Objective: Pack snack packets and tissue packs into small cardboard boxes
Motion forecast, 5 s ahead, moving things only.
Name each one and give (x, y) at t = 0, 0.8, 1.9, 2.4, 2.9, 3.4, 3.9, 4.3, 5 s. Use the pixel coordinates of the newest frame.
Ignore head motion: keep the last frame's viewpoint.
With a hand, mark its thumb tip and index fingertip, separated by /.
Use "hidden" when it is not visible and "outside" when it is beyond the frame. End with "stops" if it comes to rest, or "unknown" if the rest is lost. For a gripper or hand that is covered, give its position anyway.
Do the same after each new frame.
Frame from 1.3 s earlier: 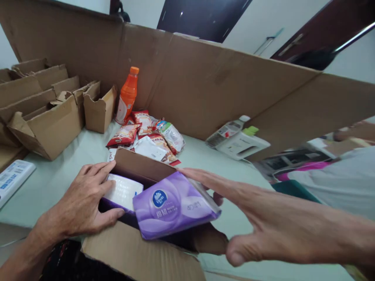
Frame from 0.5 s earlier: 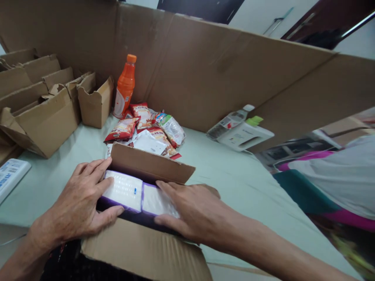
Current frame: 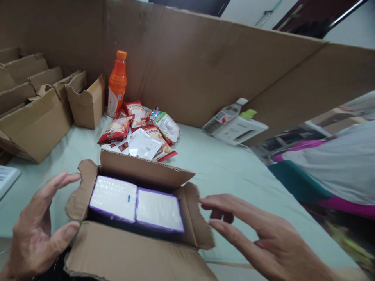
taped cardboard box: (139, 219) (145, 204) (217, 204) (331, 131) (267, 130) stops
small brown cardboard box: (87, 100) (87, 100) (87, 100) (87, 100) (87, 100) (87, 100) (87, 100) (87, 100) (72, 145)
white snack pouch: (143, 145) (143, 145) (143, 145) (143, 145) (143, 145) (142, 148) (149, 140) stops
white Super Meal pouch: hidden hidden (115, 156) (115, 156) (115, 156) (115, 156) (128, 153) stops
left hand: (71, 212)/(61, 171) (99, 203)/(106, 180) (148, 212)/(153, 180) (147, 200)/(154, 186) (152, 212)/(155, 193) (112, 184)/(112, 169) (130, 184)/(129, 162) (101, 136)/(100, 126) (58, 156)/(60, 154)
right hand: (208, 214)/(198, 208) (198, 182)/(198, 166) (229, 239)/(224, 206) (297, 154)/(294, 153) unknown

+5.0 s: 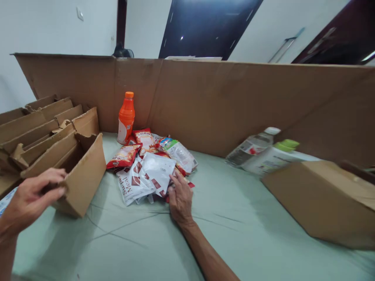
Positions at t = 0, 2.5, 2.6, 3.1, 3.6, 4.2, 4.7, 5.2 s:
small brown cardboard box: (79, 173) (120, 216) (120, 216) (120, 216) (120, 216) (129, 242) (145, 243) (144, 233)
large red and clear snack bag: (178, 155) (207, 162) (225, 172) (257, 252) (211, 241) (160, 140) (141, 228) (137, 227)
right hand: (171, 187)/(167, 175) (225, 154)/(221, 155) (251, 164)/(242, 163) (281, 231)/(275, 225) (223, 244)/(215, 235) (172, 191)/(156, 176) (153, 219)/(163, 236) (157, 206)/(143, 198)

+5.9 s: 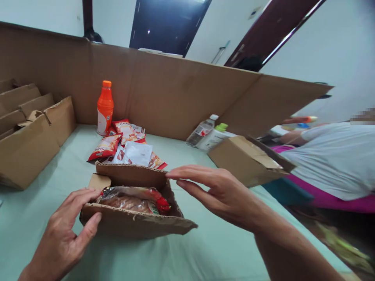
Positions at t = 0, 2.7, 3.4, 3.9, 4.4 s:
small brown cardboard box: (135, 205) (277, 209) stops
cardboard box with clear tape: (26, 152) (26, 152) (26, 152) (87, 204) (116, 238)
left hand: (97, 211)/(102, 195) (116, 214)/(120, 209) outside (36, 245)/(48, 254) outside/(80, 242)
right hand: (178, 180)/(164, 181) (274, 235)/(268, 224) (138, 217)/(131, 205) (152, 210)/(146, 200) (164, 214)/(157, 197)

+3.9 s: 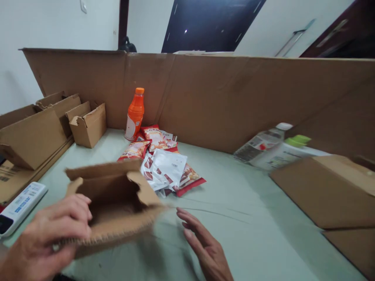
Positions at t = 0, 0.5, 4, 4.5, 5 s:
cardboard box with clear tape: (111, 205) (141, 249) (163, 246) (165, 255) (166, 265)
white snack pouch: (169, 167) (169, 167) (169, 167) (164, 162) (169, 229)
left hand: (75, 232)/(85, 245) (105, 280)/(110, 241) (122, 268)/(138, 251) unknown
right hand: (184, 228)/(176, 215) (202, 238)/(193, 214) (194, 167)/(192, 176) (150, 171)/(151, 170) (222, 246)/(201, 255)

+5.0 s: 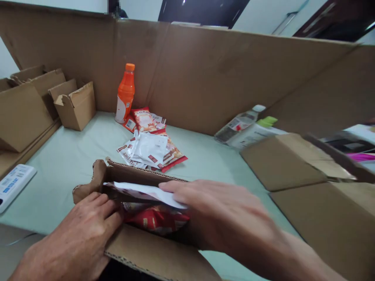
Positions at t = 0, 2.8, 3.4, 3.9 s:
cardboard box with clear tape: (146, 222) (143, 209) (147, 194) (153, 205)
white snack pouch: (149, 193) (137, 199) hidden hidden
left hand: (99, 243)/(123, 230) (85, 220)/(83, 180) (110, 192)/(109, 169) (110, 193)/(120, 184)
right hand: (190, 200)/(173, 207) (181, 187)/(165, 183) (186, 199)/(199, 163) outside/(162, 212)

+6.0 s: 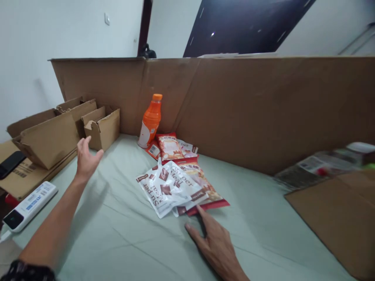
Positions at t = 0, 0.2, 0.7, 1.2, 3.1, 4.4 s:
small cardboard box with torn flaps: (103, 129) (105, 129) (103, 178) outside (170, 263) outside
red and orange snack packet: (202, 186) (202, 186) (202, 186) (202, 186) (147, 254) (173, 274)
left hand: (101, 150)/(93, 137) (104, 130)/(99, 122) (72, 173)/(73, 177) (101, 268)/outside outside/(149, 280) outside
right hand: (188, 222)/(192, 205) (189, 224)/(194, 207) (187, 220)/(191, 202) (227, 248)/(206, 249) outside unknown

